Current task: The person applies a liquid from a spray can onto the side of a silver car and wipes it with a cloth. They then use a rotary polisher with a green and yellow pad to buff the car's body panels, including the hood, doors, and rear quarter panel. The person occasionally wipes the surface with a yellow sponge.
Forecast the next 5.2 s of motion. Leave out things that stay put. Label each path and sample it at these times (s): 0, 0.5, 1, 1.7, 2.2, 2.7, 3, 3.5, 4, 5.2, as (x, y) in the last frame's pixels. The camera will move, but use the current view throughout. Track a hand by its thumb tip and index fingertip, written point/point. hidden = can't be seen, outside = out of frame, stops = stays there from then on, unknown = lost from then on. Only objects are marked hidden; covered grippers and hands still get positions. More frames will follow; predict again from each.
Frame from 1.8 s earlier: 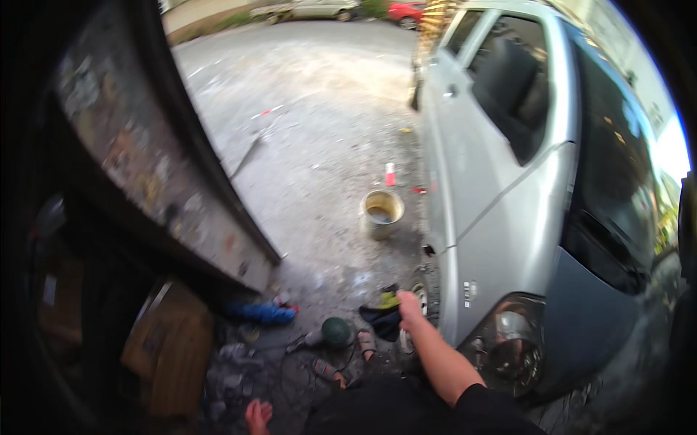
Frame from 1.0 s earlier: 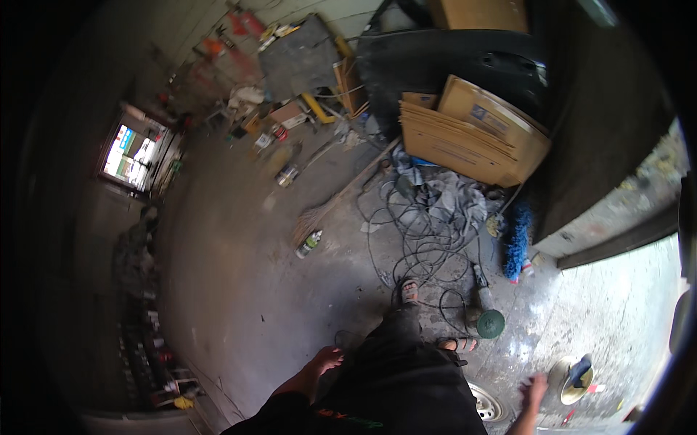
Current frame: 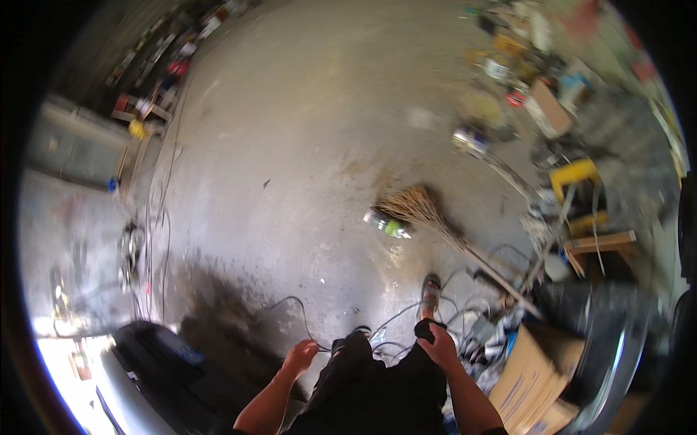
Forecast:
black and green polish bottle: (388, 224) (388, 219) (353, 325) hidden hidden hidden hidden hidden hidden outside
left hand: (314, 348)/(315, 345) (394, 434)/outside (405, 395)/(405, 395) outside unknown
right hand: (418, 341)/(430, 324) (407, 237)/(404, 215) (375, 318)/(370, 311) outside outside outside outside outside outside outside

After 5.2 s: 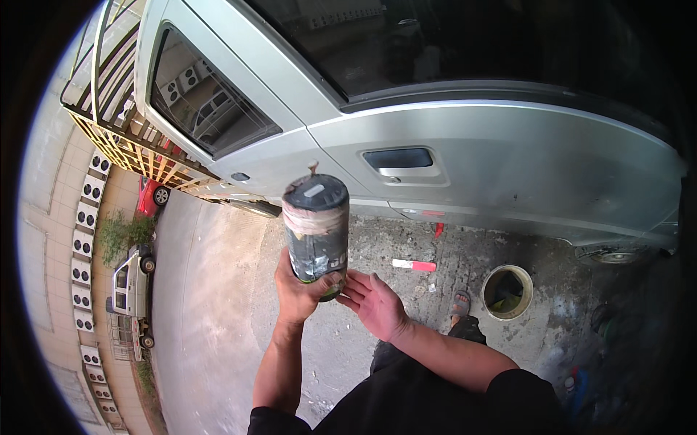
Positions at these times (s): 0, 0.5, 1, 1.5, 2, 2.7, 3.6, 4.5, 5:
black and green polish bottle: (317, 234) (251, 214) (262, 275) (203, 221) (225, 205) (274, 217) (223, 262) (174, 195) (123, 209)
left hand: (336, 275)/(310, 246) (272, 248)/(262, 224) (263, 274)/(246, 242) (217, 256)/(218, 221) (239, 236)/(237, 209) (278, 235)/(280, 218) (234, 283)/(236, 269) (189, 216)/(185, 199) (158, 223)/(146, 205)
right hand: (376, 274)/(345, 273) (321, 258)/(302, 250) (381, 268)/(367, 263) (285, 270)/(281, 245) (302, 261)/(291, 242) (650, 197)/(656, 189) (260, 68)/(245, 33) (237, 222)/(231, 218) (271, 223)/(260, 225)

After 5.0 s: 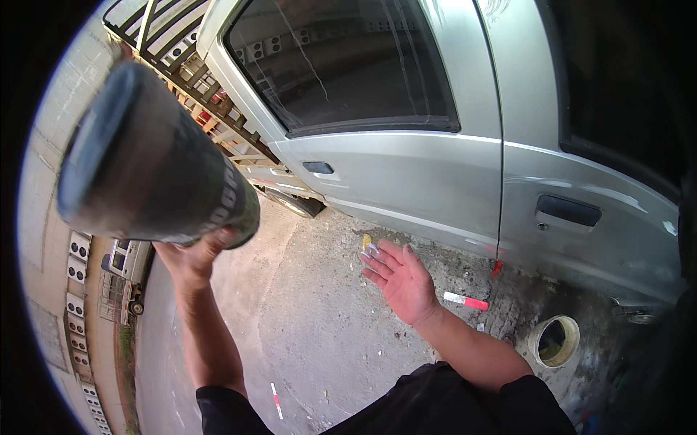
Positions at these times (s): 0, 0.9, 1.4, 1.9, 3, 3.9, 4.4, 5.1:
black and green polish bottle: (158, 169) (248, 212) (296, 205) hidden (233, 299) (217, 231) (214, 217) (234, 228)
left hand: (237, 218)/(203, 172) (275, 255)/(261, 215) (318, 240)/(305, 214) (302, 248)/(302, 242) (258, 313)/(257, 311) (229, 236)/(226, 233) (229, 226)/(219, 222) (243, 252)/(228, 244)
right hand: (413, 250)/(378, 245) (367, 262)/(325, 254) (447, 218)/(396, 221) unknown

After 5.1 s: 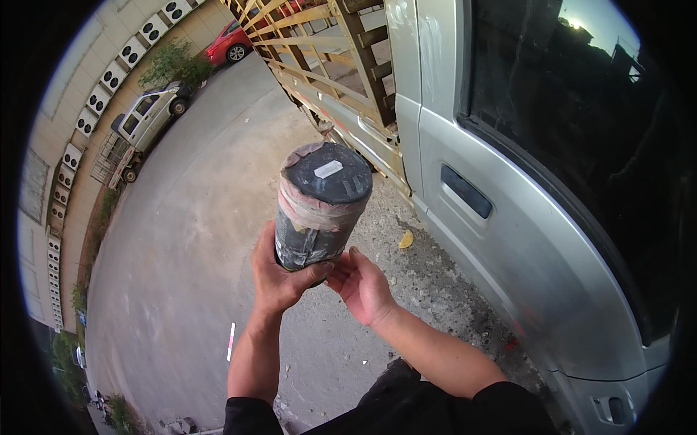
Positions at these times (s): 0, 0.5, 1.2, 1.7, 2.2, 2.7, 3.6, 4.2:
black and green polish bottle: (318, 212) (286, 224) (275, 279) (282, 295) (361, 259) (405, 292) (374, 161) (307, 156)
left hand: (323, 268)/(293, 233) (306, 259)/(286, 233) (291, 294)/(279, 280) (287, 311)/(285, 297) (357, 289)/(355, 260) (399, 329)/(396, 288) (368, 185)/(372, 162) (306, 175)/(308, 157)
right hand: (356, 256)/(332, 259) (353, 257)/(323, 265) (414, 26)/(432, 21) (512, 304)/(525, 273) (516, 351)/(540, 336) (503, 325)/(524, 333) (383, 217)/(371, 196) (418, 203)/(414, 186)

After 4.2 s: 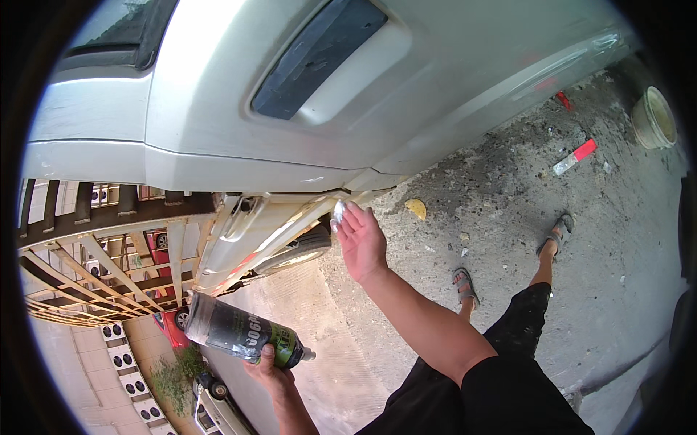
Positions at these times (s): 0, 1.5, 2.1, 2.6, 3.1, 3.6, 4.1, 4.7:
black and green polish bottle: (246, 334) (551, 43) (585, 70) (648, 108) hidden hidden hidden hidden
left hand: (267, 347)/(252, 331) (656, 102)/(640, 68) (653, 107)/(636, 65) (653, 91)/(630, 58) unknown
right hand: (368, 203)/(346, 201) (647, 144)/(625, 115) (634, 119)/(613, 104) unknown

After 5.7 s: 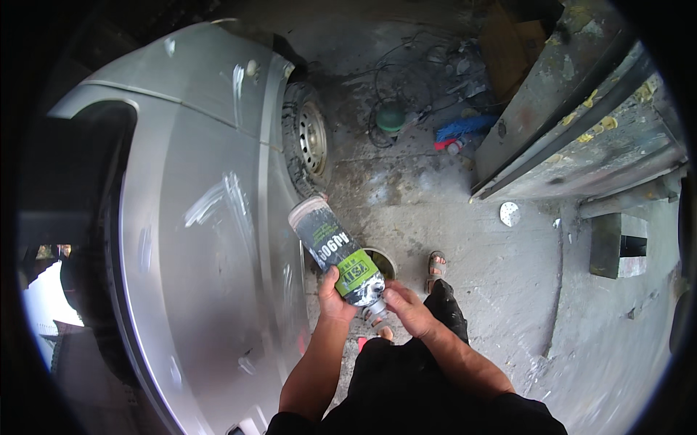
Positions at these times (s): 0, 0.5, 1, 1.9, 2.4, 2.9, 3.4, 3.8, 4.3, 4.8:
black and green polish bottle: (339, 256) (437, 184) (448, 117) (448, 117) (448, 117) hidden hidden hidden hidden hidden
rotary polisher with green and yellow pad: (394, 117) (394, 117) (394, 117) (403, 133) (380, 113) (313, 72) (273, 103) (270, 144) (266, 108) (207, 98)
left hand: (329, 268)/(349, 255) (428, 180)/(417, 178) (375, 150)/(371, 160) (379, 137)/(383, 147) (392, 114)/(391, 118) (333, 44)/(321, 40) (280, 85)/(272, 70) (280, 133)/(275, 119) (262, 100)/(258, 86) (199, 57)/(188, 66)
right hand: (388, 289)/(376, 285) (470, 163)/(452, 168) (448, 124)/(454, 121) (402, 156)/(407, 138) (413, 131)/(411, 119) (407, 87)/(390, 108) (347, 159)/(328, 157) (325, 206)/(313, 194) (322, 185)/(311, 170) (306, 131)/(295, 126)

